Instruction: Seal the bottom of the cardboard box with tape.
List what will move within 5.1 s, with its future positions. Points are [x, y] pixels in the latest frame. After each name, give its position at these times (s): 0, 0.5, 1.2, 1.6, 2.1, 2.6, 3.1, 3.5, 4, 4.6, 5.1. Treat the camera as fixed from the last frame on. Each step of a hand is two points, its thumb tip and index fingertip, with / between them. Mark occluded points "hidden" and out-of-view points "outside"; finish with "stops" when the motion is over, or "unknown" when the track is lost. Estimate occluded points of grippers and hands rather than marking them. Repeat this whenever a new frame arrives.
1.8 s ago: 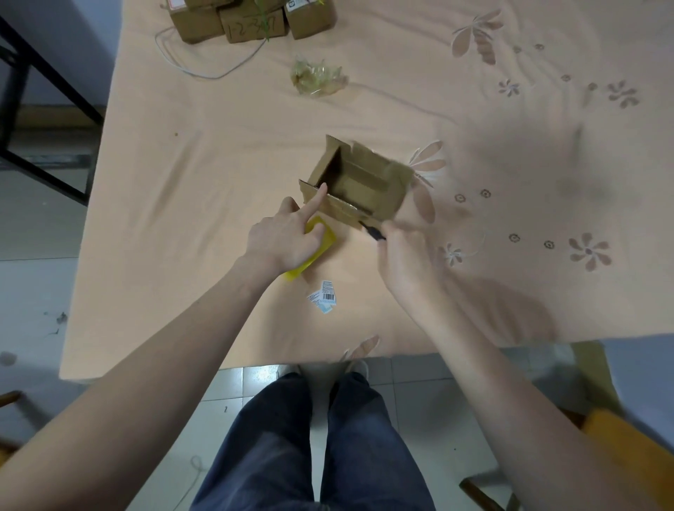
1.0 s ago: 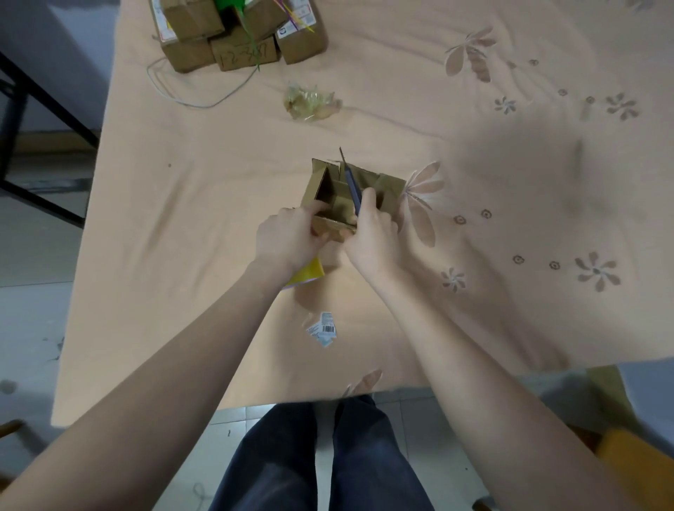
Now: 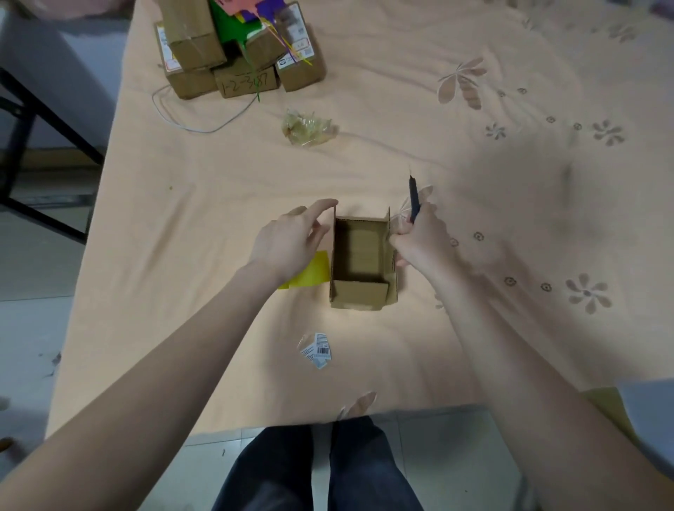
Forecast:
small brown cardboard box: [363, 260] [377, 239] [418, 302] [418, 302] [418, 302] [418, 302] [418, 302] [418, 302] [418, 302] [418, 302] [416, 249]
yellow tape roll: [307, 270] [312, 274] [451, 227] [513, 211] [505, 214] [466, 225] [474, 236] [454, 248] [437, 282] [406, 321] [391, 319]
black utility knife: [414, 197] [449, 239] [540, 204] [638, 165] [627, 164] [551, 183] [547, 197] [526, 208] [494, 215] [436, 258] [415, 253]
left hand: [324, 221]/[335, 198] [330, 251]/[322, 201] [444, 243]/[430, 123] [493, 214]/[526, 136] [515, 222]/[512, 70] [438, 145]/[456, 118] [476, 163]/[507, 147] [442, 178]/[456, 189] [406, 199]/[419, 203] [377, 264]/[384, 244] [359, 252]/[359, 229]
right hand: [400, 233]/[421, 203] [406, 260]/[412, 250] [454, 247]/[502, 221] [518, 248]/[565, 204] [513, 249]/[563, 209] [481, 274]/[514, 231] [494, 284]/[514, 242] [479, 286]/[498, 251] [444, 237]/[462, 232] [397, 279]/[426, 283] [379, 268]/[410, 274]

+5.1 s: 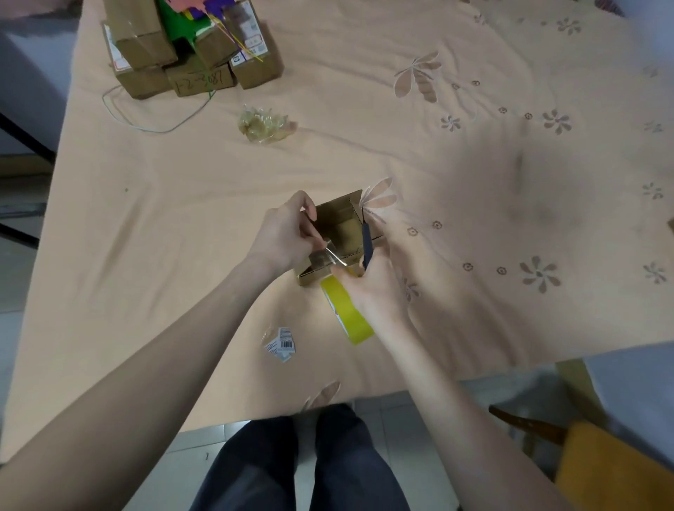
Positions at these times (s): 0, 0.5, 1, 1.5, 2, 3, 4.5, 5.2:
small brown cardboard box: [337, 234] [330, 228] [330, 227] [323, 226] [318, 221] [311, 222] [324, 241] [324, 242]
yellow tape roll: [347, 308] [340, 308] [339, 311] [342, 313] [339, 307] [328, 287] [332, 301] [327, 302]
black utility knife: [366, 242] [363, 244] [364, 255] [366, 257] [365, 252] [354, 243] [366, 250] [361, 269]
left hand: [313, 245]/[310, 222] [309, 246]/[310, 224] [316, 251]/[323, 233] [318, 259]/[320, 250] [312, 284]/[328, 262] [321, 249]/[323, 251] [319, 258]/[317, 254] [318, 245]/[318, 244]
right hand: [333, 259]/[362, 263] [330, 263]/[354, 265] [333, 269]/[358, 270] [331, 273]/[357, 279] [329, 267]/[356, 267] [324, 264]/[348, 260] [327, 268]/[354, 262] [327, 280]/[351, 278]

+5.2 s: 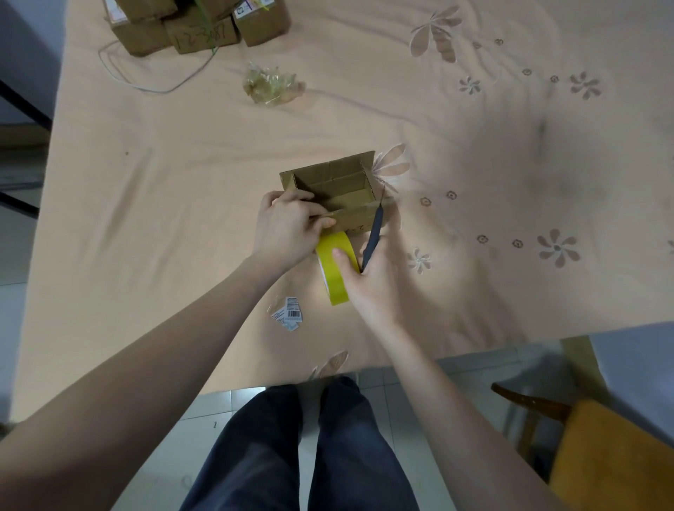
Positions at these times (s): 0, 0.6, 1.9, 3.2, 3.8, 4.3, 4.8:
small brown cardboard box: [337, 194] [343, 202] [351, 205] [347, 200] [333, 199] [328, 198] [352, 185]
yellow tape roll: [337, 268] [338, 272] [335, 273] [335, 273] [335, 283] [348, 271] [367, 244]
black utility knife: [373, 235] [372, 236] [356, 231] [385, 227] [369, 237] [397, 226] [421, 203]
left hand: [327, 210]/[327, 210] [331, 212]/[333, 213] [332, 207]/[335, 218] [326, 210]/[333, 206] [312, 225]/[321, 215] [315, 222]/[320, 224] [359, 223]/[364, 212]
right hand: [337, 246]/[361, 244] [336, 252]/[362, 249] [351, 226]/[363, 230] [370, 235]/[382, 242] [330, 255]/[354, 248] [349, 244]/[376, 237] [364, 220]/[391, 214]

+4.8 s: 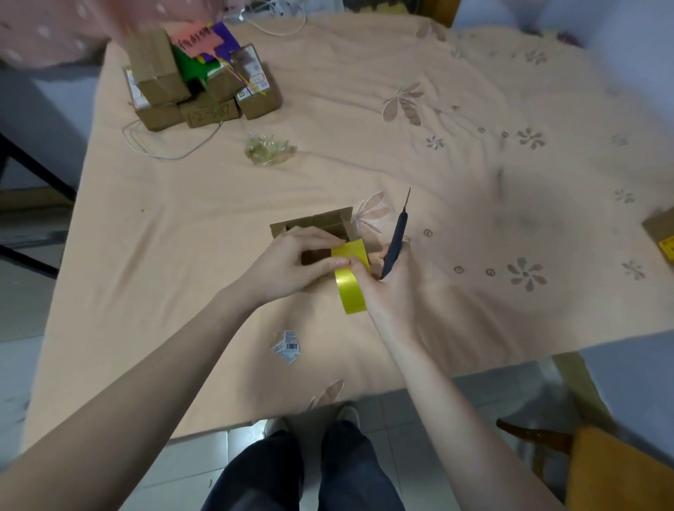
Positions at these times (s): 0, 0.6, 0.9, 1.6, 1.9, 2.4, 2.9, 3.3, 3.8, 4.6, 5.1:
small brown cardboard box: [314, 230] [314, 230] [314, 230] [314, 230] [314, 230] [340, 232] [337, 228] [337, 230] [333, 228] stops
yellow tape roll: [352, 276] [359, 271] [354, 271] [363, 312] [362, 304] [357, 302] [355, 304] [355, 308] [355, 308] [353, 303] [350, 299]
black utility knife: [395, 240] [398, 237] [388, 253] [388, 251] [389, 248] [384, 249] [383, 255] [382, 257] [381, 257] [381, 252] [379, 246]
left hand: [344, 259]/[349, 250] [349, 236]/[349, 239] [349, 237]/[350, 241] [335, 233]/[337, 242] [344, 227]/[343, 232] [334, 235]/[332, 239] [337, 245]/[332, 244] [317, 237]/[318, 226] [324, 272]/[342, 255] [329, 260]/[345, 253] [331, 263]/[349, 255]
right hand: [349, 256]/[371, 250] [350, 265]/[371, 245] [344, 280]/[372, 256] [347, 271]/[381, 261] [357, 260]/[381, 269] [355, 260]/[374, 265] [355, 264]/[374, 271] [353, 267]/[373, 274] [351, 269]/[371, 274] [352, 262]/[371, 268] [350, 259]/[374, 259]

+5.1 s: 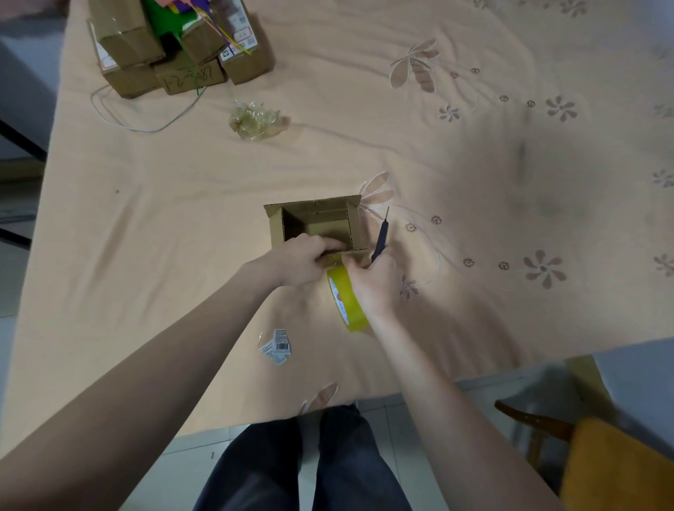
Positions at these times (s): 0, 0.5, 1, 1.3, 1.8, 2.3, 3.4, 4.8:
small brown cardboard box: [317, 229] [318, 227] [314, 221] [311, 221] [304, 233] [302, 244] [309, 236] [319, 231]
yellow tape roll: [347, 297] [345, 303] [345, 286] [348, 281] [348, 285] [348, 283] [392, 319] [392, 319]
black utility knife: [380, 238] [380, 244] [381, 262] [385, 238] [375, 222] [383, 245] [381, 243] [382, 252]
left hand: [326, 258]/[347, 248] [343, 248]/[338, 258] [343, 230]/[336, 238] [341, 222]/[331, 237] [331, 236]/[331, 242] [340, 242]/[334, 246] [340, 238]/[331, 246] [347, 229]/[345, 234]
right hand: [347, 252]/[374, 252] [346, 254]/[373, 254] [344, 275]/[368, 280] [350, 250]/[373, 254] [328, 237]/[362, 242] [348, 270]/[367, 262] [389, 252]/[380, 274] [377, 250]/[388, 255]

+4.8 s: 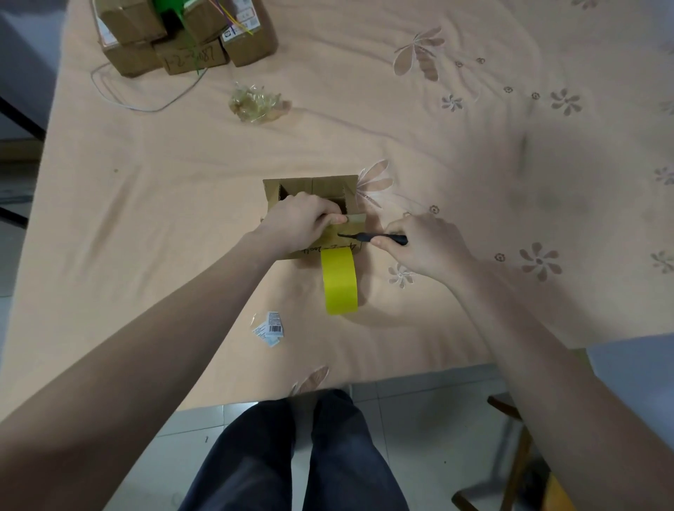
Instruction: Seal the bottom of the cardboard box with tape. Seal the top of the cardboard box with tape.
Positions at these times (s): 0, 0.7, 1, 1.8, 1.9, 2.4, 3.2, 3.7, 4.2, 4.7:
small brown cardboard box: [314, 213] [301, 215] [296, 218] [297, 217] [296, 215] [295, 220] [288, 218] [290, 226] [301, 231] [294, 236]
yellow tape roll: [339, 280] [339, 280] [339, 280] [339, 280] [339, 280] [339, 280] [339, 280] [339, 280] [339, 280] [389, 303]
black utility knife: [377, 238] [391, 223] [387, 224] [383, 228] [380, 233] [405, 255] stops
left hand: [342, 212]/[341, 219] [321, 244]/[317, 238] [318, 250]/[317, 243] [309, 246]/[312, 245] [311, 249]/[315, 239] [284, 244]/[256, 190] [255, 229]/[250, 175] [265, 245]/[260, 226] [281, 212]/[276, 200] [387, 293]/[356, 272]
right hand: [372, 235]/[383, 241] [379, 231]/[388, 248] [378, 232]/[386, 246] [398, 239]/[399, 231] [396, 243]/[397, 236] [320, 225]/[331, 207] [338, 226]/[325, 175] [328, 241]/[323, 212] [362, 223]/[345, 203] [420, 288]/[419, 291]

